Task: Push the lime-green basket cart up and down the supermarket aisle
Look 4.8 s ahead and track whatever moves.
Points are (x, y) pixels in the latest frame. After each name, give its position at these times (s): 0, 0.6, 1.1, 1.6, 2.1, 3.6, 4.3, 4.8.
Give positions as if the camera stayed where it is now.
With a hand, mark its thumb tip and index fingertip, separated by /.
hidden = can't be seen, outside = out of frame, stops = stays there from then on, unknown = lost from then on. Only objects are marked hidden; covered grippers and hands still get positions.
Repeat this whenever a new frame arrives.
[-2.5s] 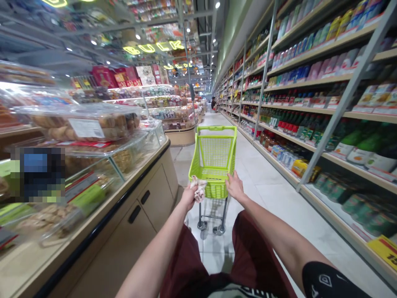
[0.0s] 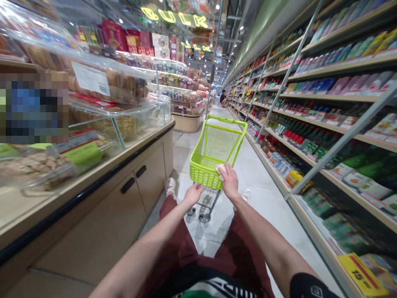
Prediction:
white patterned cloth: (221, 170) (213, 192) (211, 195) (210, 187) (217, 174) (198, 167) (197, 175) (210, 173)
left hand: (204, 188)/(203, 186) (214, 189)/(212, 189) (211, 187)/(210, 187) (208, 186)/(209, 189) (215, 186)/(214, 183) (186, 194)/(189, 183) (183, 193)/(188, 180) (196, 192)/(200, 179)
right hand: (227, 181)/(220, 170) (215, 192)/(214, 187) (215, 199)/(212, 189) (210, 206)/(207, 190) (222, 183)/(216, 172) (195, 179)/(191, 175) (195, 185)/(193, 184) (211, 185)/(205, 180)

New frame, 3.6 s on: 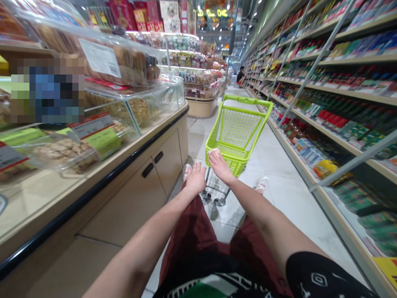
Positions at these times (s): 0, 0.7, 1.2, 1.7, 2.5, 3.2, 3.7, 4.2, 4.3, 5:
lime-green basket cart: (235, 139) (234, 141) (237, 139) (239, 140) (241, 141) (242, 145) (248, 149) (248, 149) (248, 149) (244, 147)
white patterned cloth: (213, 153) (213, 161) (226, 159) (237, 160) (247, 158) (260, 169) (257, 174) (239, 177) (241, 180) (268, 171)
left hand: (202, 180)/(205, 168) (199, 179)/(203, 165) (212, 179)/(216, 165) (220, 171)/(225, 159) (219, 169)/(222, 155) (228, 185)/(234, 169) (245, 176)/(241, 167) (237, 167)/(239, 171) (237, 166)/(240, 173) (243, 173)/(244, 166)
right hand: (211, 165)/(207, 161) (211, 171)/(208, 170) (227, 171)/(221, 166) (237, 173)/(231, 166) (246, 171)/(239, 160) (254, 179)/(245, 166) (268, 169)/(265, 159) (242, 193)/(237, 177) (239, 195)/(238, 177) (268, 180)/(265, 167)

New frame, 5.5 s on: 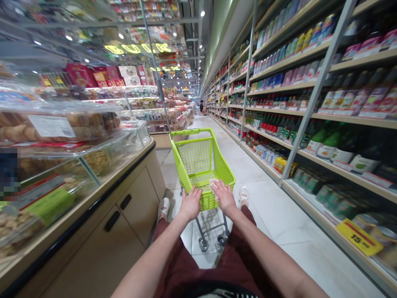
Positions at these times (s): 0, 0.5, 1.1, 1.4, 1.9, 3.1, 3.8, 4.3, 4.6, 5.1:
lime-green basket cart: (201, 169) (201, 169) (200, 169) (199, 170) (200, 172) (199, 172) (195, 174) (191, 176) stops
white patterned cloth: (215, 184) (212, 186) (213, 186) (221, 187) (236, 181) (240, 182) (215, 177) (214, 176) (213, 177) (197, 175)
left hand: (198, 205)/(202, 191) (196, 207)/(199, 191) (191, 206)/(195, 192) (192, 205)/(197, 192) (209, 205)/(213, 190) (197, 187)/(201, 175) (192, 189)/(195, 175) (184, 187)/(186, 173) (175, 186)/(177, 172) (172, 185)/(174, 171)
right hand: (222, 197)/(213, 186) (219, 199)/(211, 188) (218, 202)/(209, 190) (228, 196)/(220, 184) (241, 190)/(234, 179) (243, 192)/(237, 180) (221, 188)/(215, 176) (219, 186)/(213, 174) (217, 186)/(211, 174) (204, 186)/(196, 175)

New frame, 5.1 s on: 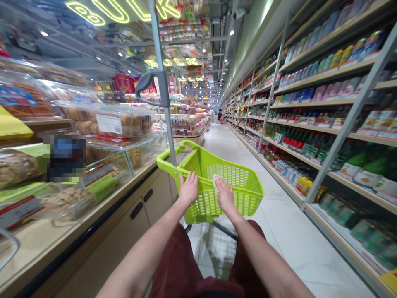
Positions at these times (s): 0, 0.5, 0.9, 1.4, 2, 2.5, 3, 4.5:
lime-green basket cart: (213, 183) (213, 183) (214, 184) (214, 185) (209, 187) (208, 189) (207, 189) (214, 181)
white patterned cloth: (216, 181) (212, 179) (215, 178) (186, 167) (174, 159) (174, 147) (174, 146) (190, 187)
left hand: (193, 187)/(196, 174) (196, 189)/(194, 173) (181, 178)/(176, 163) (181, 180)/(179, 165) (172, 176)/(169, 159) (171, 177)/(169, 160) (172, 180)/(169, 163) (178, 203)/(179, 185)
right hand: (222, 193)/(215, 181) (217, 189)/(211, 178) (218, 186)/(214, 175) (189, 171)/(182, 160) (183, 167)/(172, 163) (182, 156)/(172, 152) (183, 157)/(174, 152) (197, 198)/(188, 189)

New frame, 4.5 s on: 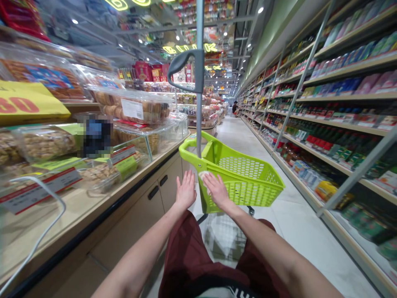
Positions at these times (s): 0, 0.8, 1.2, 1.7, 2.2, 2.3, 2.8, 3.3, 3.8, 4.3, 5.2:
white patterned cloth: (204, 176) (218, 168) (223, 179) (230, 195) (242, 187) (241, 194) (252, 186) (266, 185) (272, 195) (270, 204) (277, 188)
left hand: (192, 190)/(194, 174) (205, 187)/(208, 171) (213, 194)/(217, 179) (223, 200)/(227, 185) (233, 196)/(237, 182) (235, 199)/(239, 186) (244, 195)/(249, 181) (253, 196)/(258, 185) (262, 205)/(268, 194) (265, 207)/(269, 197) (256, 199)/(262, 188)
right hand: (211, 188)/(203, 179) (222, 183)/(216, 172) (228, 193)/(221, 181) (233, 204)/(226, 195) (244, 200)/(237, 190) (244, 206)/(237, 196) (255, 199)/(249, 188) (267, 200)/(263, 188) (274, 207)/(270, 195) (273, 214)/(267, 203) (278, 201)/(278, 188)

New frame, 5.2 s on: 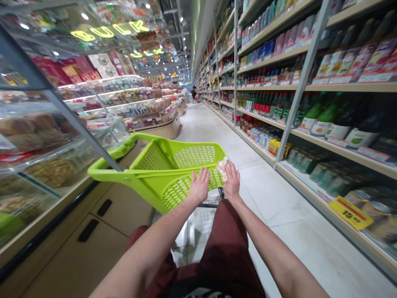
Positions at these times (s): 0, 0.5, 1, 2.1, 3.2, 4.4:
white patterned cloth: (223, 168) (210, 182) (202, 180) (182, 175) (182, 164) (167, 157)
left hand: (205, 187)/(210, 174) (198, 193)/(203, 179) (190, 191)/(194, 178) (167, 191)/(172, 174) (170, 185)/(171, 168) (153, 170)/(150, 157)
right hand: (226, 180)/(224, 168) (214, 190)/(208, 179) (205, 194)/(198, 185) (188, 190)/(179, 180) (188, 172)/(181, 161) (174, 167)/(166, 155)

